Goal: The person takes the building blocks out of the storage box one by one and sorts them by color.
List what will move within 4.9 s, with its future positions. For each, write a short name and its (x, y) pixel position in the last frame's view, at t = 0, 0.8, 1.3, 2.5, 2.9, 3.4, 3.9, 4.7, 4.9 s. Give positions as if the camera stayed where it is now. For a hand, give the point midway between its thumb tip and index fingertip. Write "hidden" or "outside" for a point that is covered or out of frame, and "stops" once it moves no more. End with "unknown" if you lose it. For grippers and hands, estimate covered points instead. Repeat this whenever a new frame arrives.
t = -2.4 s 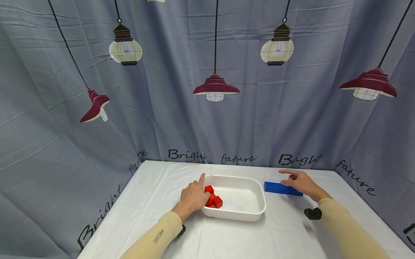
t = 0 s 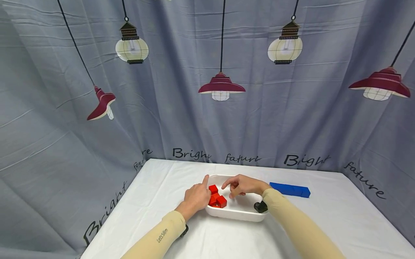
red cube block: (222, 201) (222, 201) (222, 202) (235, 189) (244, 186) (254, 186) (264, 185) (277, 195) (278, 200)
right hand: (231, 193) (230, 199) (230, 200) (242, 188) (250, 185) (261, 185) (273, 185) (285, 194) (286, 198)

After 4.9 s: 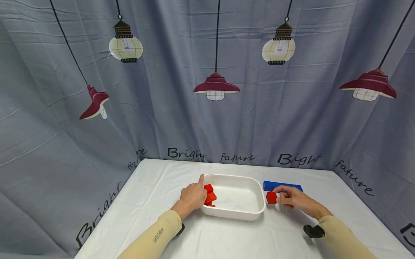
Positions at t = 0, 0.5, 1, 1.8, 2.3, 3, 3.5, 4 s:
right hand: (279, 196) (279, 201) (278, 203) (278, 202) (275, 196) (273, 200) (275, 203) (274, 198)

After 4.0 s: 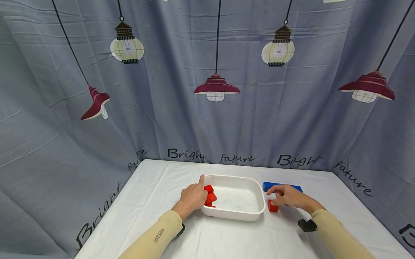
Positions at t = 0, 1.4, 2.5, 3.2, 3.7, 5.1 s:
right hand: (273, 199) (237, 179) (221, 185) (217, 189) (216, 189) (219, 187)

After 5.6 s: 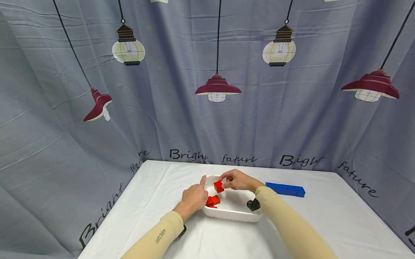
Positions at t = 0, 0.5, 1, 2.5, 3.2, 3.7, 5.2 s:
red cube block: (219, 186) (232, 185) (245, 185) (279, 193) (285, 204) (284, 207) (283, 208)
right hand: (225, 185) (238, 183) (253, 184) (286, 192) (293, 203) (291, 206) (291, 207)

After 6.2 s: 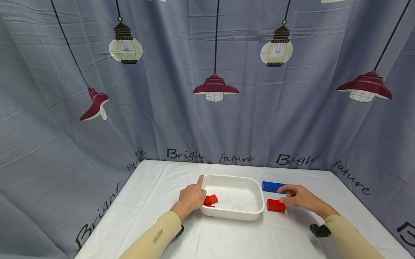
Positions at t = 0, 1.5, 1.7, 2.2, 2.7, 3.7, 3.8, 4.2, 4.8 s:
right hand: (283, 197) (247, 185) (242, 185) (229, 187) (224, 190) (221, 196) stops

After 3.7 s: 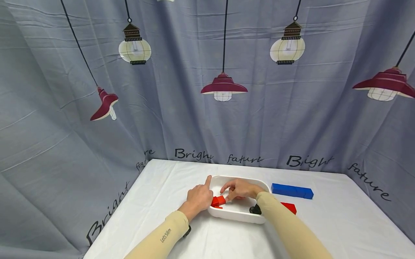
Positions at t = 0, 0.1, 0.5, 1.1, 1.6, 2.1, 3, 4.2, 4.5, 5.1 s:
orange-red block: (221, 200) (221, 200) (221, 200) (220, 199) (223, 197) (231, 191) (258, 186) (286, 193) (291, 196) (298, 203)
right hand: (229, 197) (228, 197) (228, 199) (229, 200) (231, 197) (240, 191) (266, 186) (294, 193) (299, 197) (306, 204)

